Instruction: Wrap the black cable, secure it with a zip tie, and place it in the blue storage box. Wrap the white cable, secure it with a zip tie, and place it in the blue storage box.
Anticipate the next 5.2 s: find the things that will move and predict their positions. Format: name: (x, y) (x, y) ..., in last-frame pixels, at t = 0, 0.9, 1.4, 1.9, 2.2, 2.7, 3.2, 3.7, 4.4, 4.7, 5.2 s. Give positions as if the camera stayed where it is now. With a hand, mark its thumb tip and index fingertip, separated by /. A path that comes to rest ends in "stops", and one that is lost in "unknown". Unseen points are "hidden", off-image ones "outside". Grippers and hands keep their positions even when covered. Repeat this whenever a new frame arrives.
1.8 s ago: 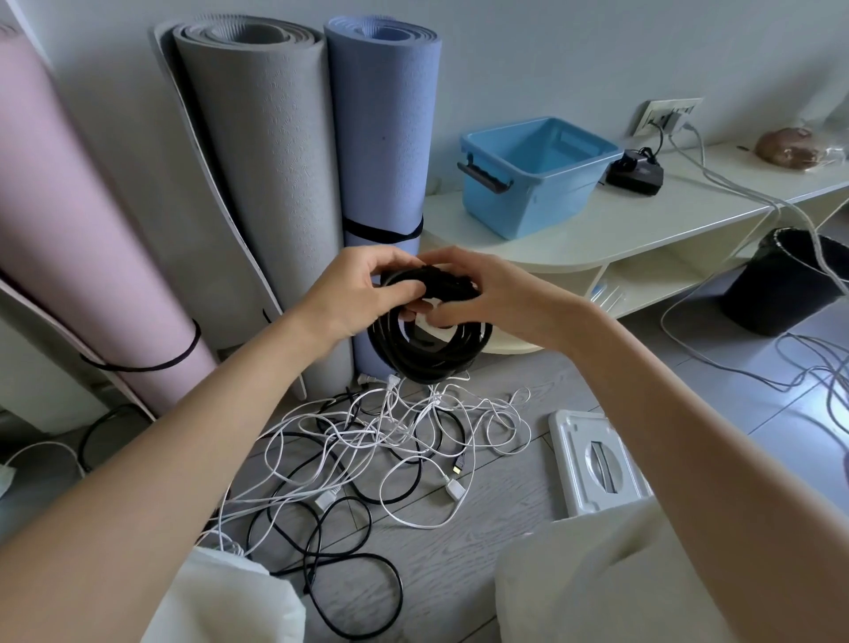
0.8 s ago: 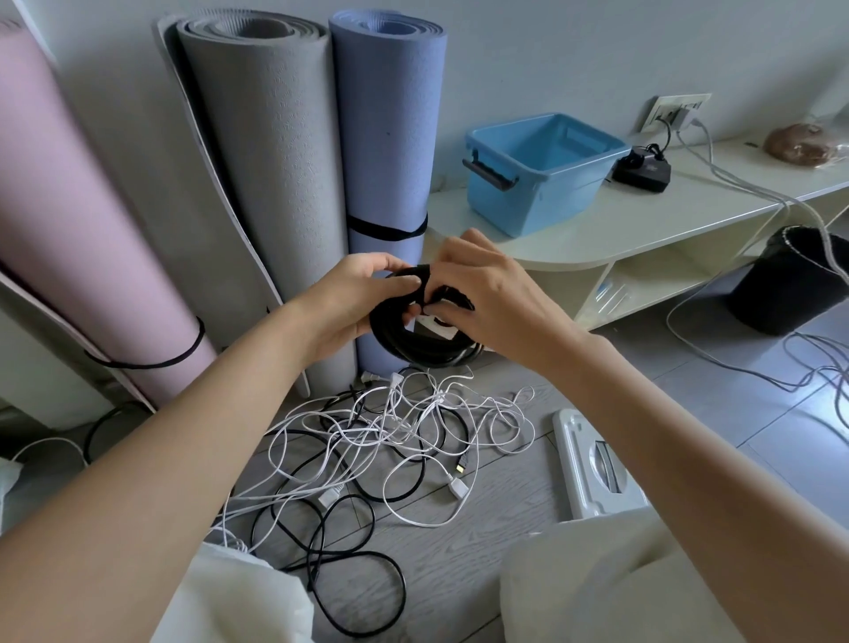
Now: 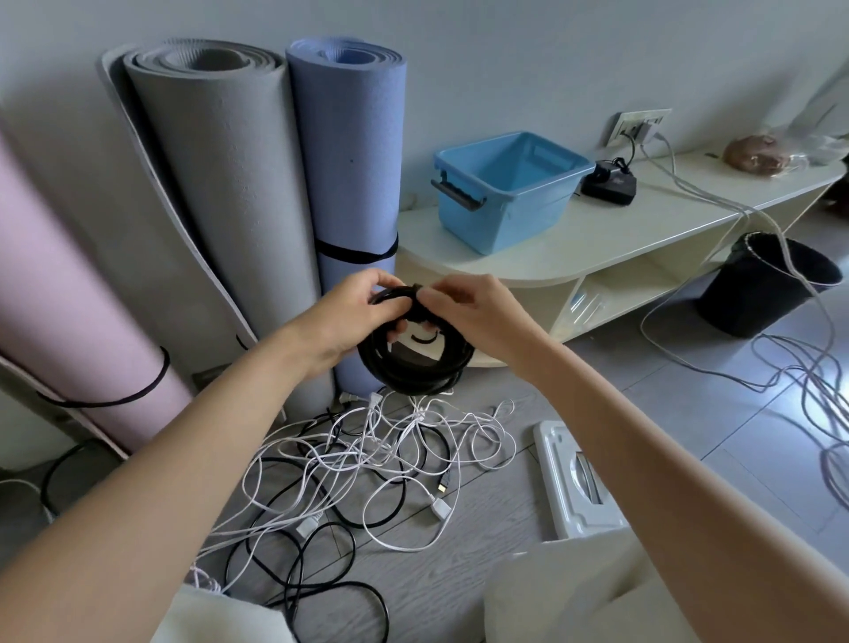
coiled black cable with tie: (415, 343) (485, 152) hidden hidden hidden hidden hidden hidden hidden hidden hidden
white power cable with plug: (414, 493) (414, 493) (414, 493) (415, 504) (413, 471) (368, 360) (349, 346) (408, 362) (346, 299) (350, 315) (405, 385)
left hand: (410, 300)/(412, 293) (428, 252)/(440, 247) (413, 328)/(426, 329) (365, 423)/(382, 427) (393, 410)/(397, 415) (386, 305)/(388, 330) (347, 256)/(342, 285) (404, 371)/(403, 413) (314, 284)/(330, 285) (324, 244)/(364, 234) (411, 386)/(440, 431)
right hand: (416, 295)/(419, 311) (512, 138)/(511, 141) (475, 230)/(463, 237) (423, 496)/(420, 493) (394, 455)/(397, 462) (410, 312)/(409, 324) (334, 372)/(316, 400) (431, 352)/(478, 338) (414, 295)/(393, 311) (398, 402)/(420, 431) (481, 303)/(500, 305)

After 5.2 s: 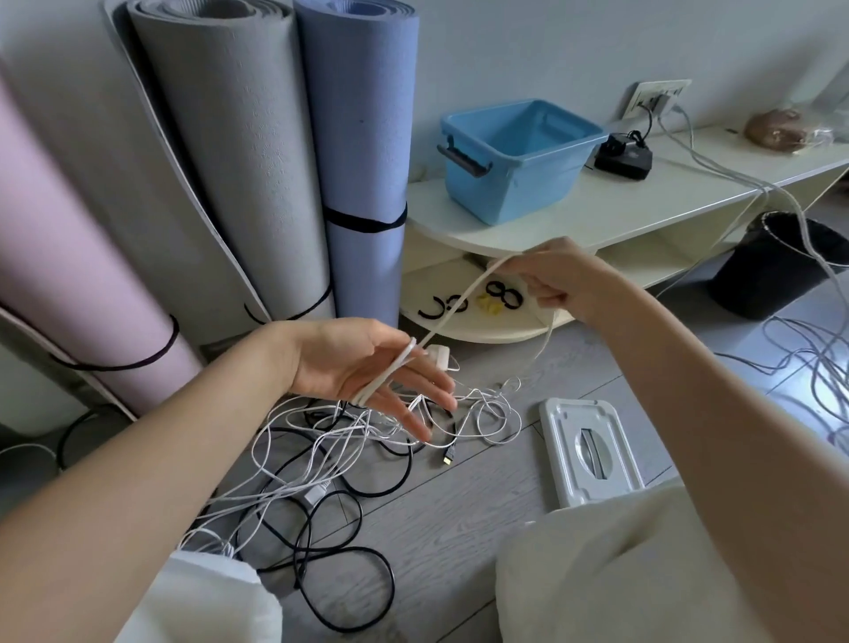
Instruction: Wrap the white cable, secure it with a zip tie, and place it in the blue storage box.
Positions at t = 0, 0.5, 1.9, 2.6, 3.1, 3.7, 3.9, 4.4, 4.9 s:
white power cable with plug: (414, 351) (368, 291) (402, 315) (406, 294) (370, 315) (394, 272) (421, 375) (359, 301) (354, 277)
left hand: (421, 350)/(450, 395) (332, 280)/(368, 276) (383, 310)/(427, 333) (437, 251)/(482, 281) (385, 301)/(406, 320) (410, 220)/(456, 241) (456, 341)/(484, 392) (358, 281)/(385, 306) (336, 230)/(359, 223)
right hand: (492, 269)/(512, 272) (429, 291)/(408, 316) (481, 252)/(469, 266) (402, 345)/(459, 363) (490, 212)/(495, 236) (398, 356)/(457, 386) (449, 341)/(473, 332) (470, 224)/(458, 252) (412, 340)/(428, 382)

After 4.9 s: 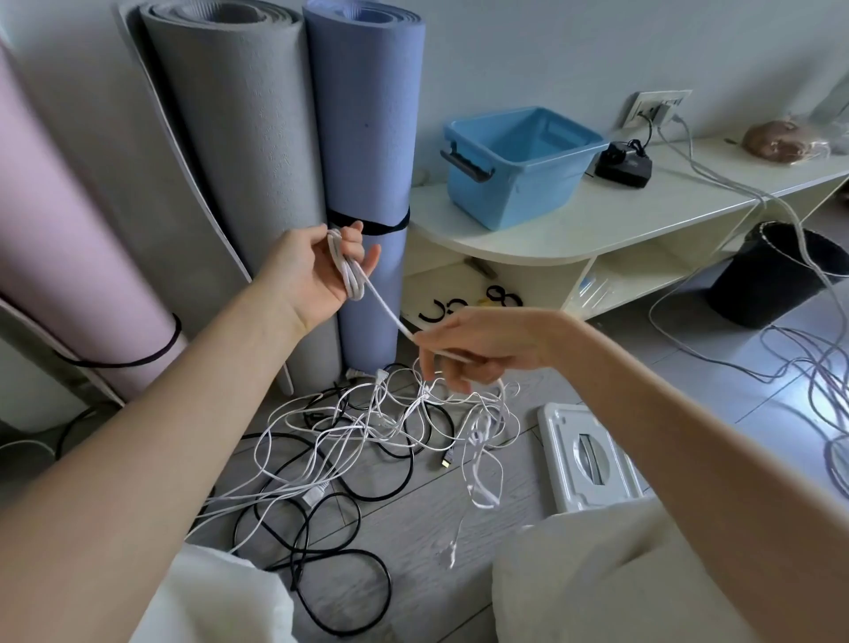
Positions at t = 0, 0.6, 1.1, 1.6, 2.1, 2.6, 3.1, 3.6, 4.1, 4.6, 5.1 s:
white power cable with plug: (361, 276) (391, 359) (373, 276) (364, 271) (408, 321) (407, 326) (394, 333) (334, 282) (366, 299) (361, 263) (399, 321)
left hand: (340, 232)/(363, 225) (410, 349)/(412, 404) (352, 226)/(372, 231) (345, 204)/(388, 218) (346, 267)/(343, 296) (439, 292)/(409, 298) (403, 327)/(393, 323) (286, 235)/(291, 246) (376, 262)/(375, 281) (361, 189)/(390, 218) (425, 288)/(410, 348)
right hand: (413, 341)/(429, 383) (445, 275)/(501, 292) (412, 321)/(377, 329) (439, 334)/(440, 351) (474, 282)/(455, 277) (422, 281)/(402, 243) (440, 299)/(435, 274) (500, 321)/(497, 327) (423, 298)/(400, 274) (370, 328)/(366, 345) (432, 320)/(481, 311)

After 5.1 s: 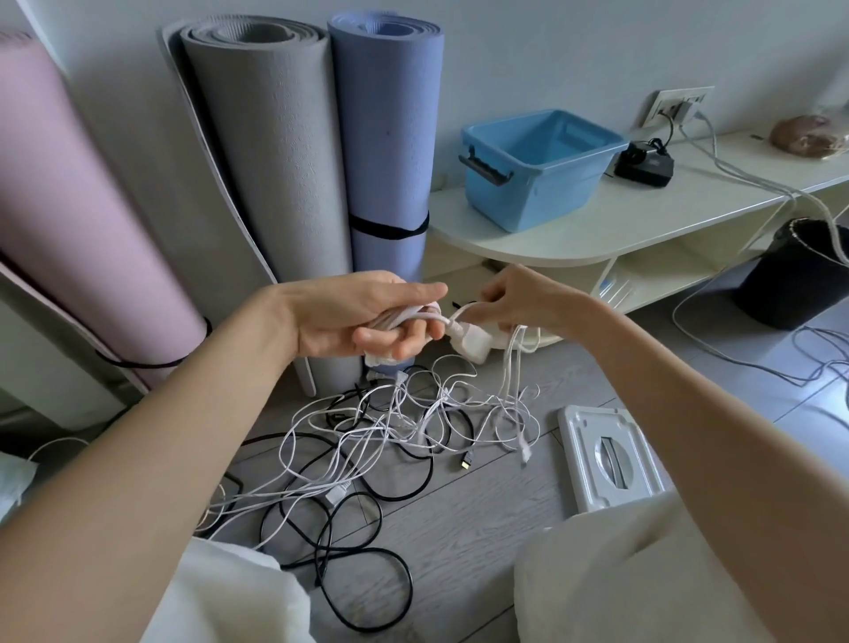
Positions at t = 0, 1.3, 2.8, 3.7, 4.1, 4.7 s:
white power cable with plug: (422, 322) (400, 325) (352, 307) (367, 276) (361, 315) (342, 285)
left hand: (448, 289)/(433, 347) (411, 296)/(421, 311) (339, 288)/(341, 296) (267, 302)/(273, 305) (386, 268)/(381, 277) (344, 242)/(344, 252)
right hand: (453, 321)/(501, 312) (455, 290)/(469, 288) (521, 202)/(510, 223) (677, 129)/(627, 189) (504, 314)/(465, 304) (449, 293)/(451, 323)

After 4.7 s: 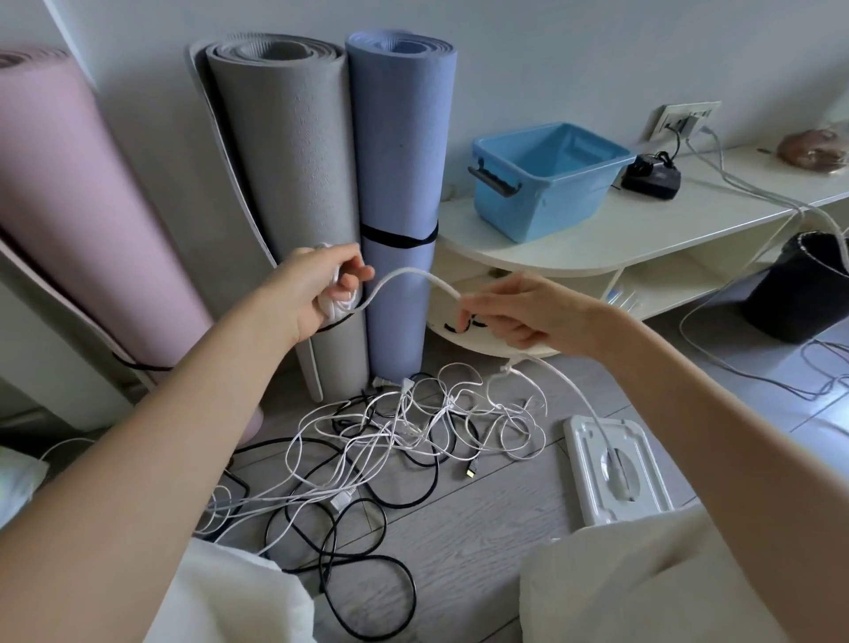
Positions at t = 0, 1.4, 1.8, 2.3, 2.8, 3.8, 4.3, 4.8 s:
white power cable with plug: (356, 292) (370, 263) (407, 365) (360, 316) (403, 280) (324, 301) (400, 289) (388, 355)
left hand: (357, 251)/(358, 260) (346, 202)/(397, 216) (454, 334)/(448, 410) (353, 274)/(378, 300) (415, 216)/(466, 252) (312, 276)/(322, 273) (430, 241)/(451, 288) (407, 300)/(428, 374)
right hand: (460, 301)/(461, 330) (400, 346)/(431, 397) (457, 334)/(491, 342) (453, 285)/(486, 300) (404, 380)/(443, 401) (569, 228)/(573, 230) (499, 368)/(533, 361) (493, 247)/(539, 268)

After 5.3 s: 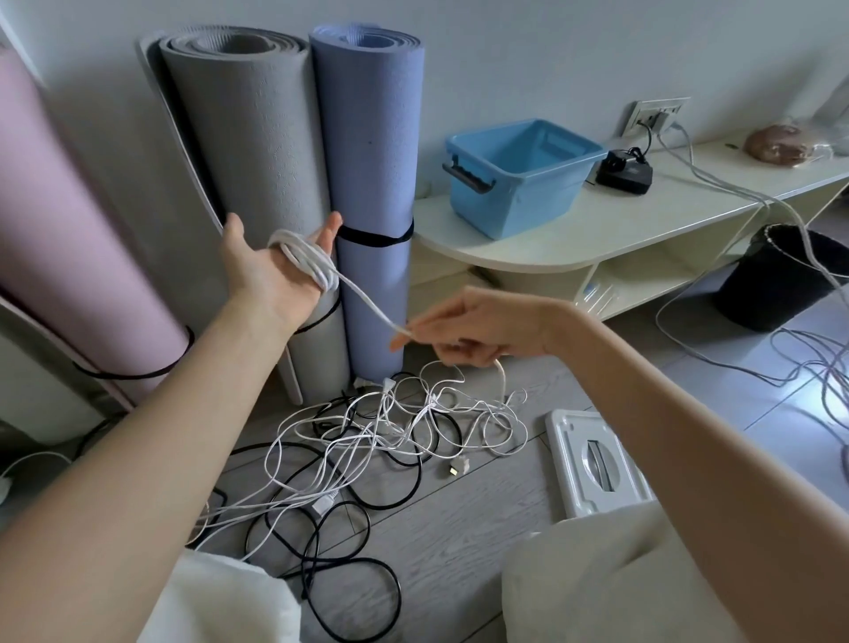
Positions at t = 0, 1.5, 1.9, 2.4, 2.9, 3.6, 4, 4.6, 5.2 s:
white power cable with plug: (312, 262) (350, 280) (358, 373) (349, 280) (377, 282) (368, 308) (364, 274) (333, 268) (378, 271)
left hand: (237, 207)/(306, 225) (322, 168)/(426, 264) (404, 303)/(404, 413) (352, 216)/(384, 240) (388, 216)/(374, 268) (397, 253)/(382, 272) (360, 215)/(354, 237) (337, 211)/(354, 220) (383, 221)/(359, 264)
right hand: (416, 333)/(396, 353) (412, 364)/(464, 375) (426, 325)/(469, 328) (401, 323)/(390, 331) (408, 299)/(405, 287) (393, 288)/(392, 268) (390, 263)/(380, 259) (372, 337)/(365, 332) (385, 276)/(367, 264)

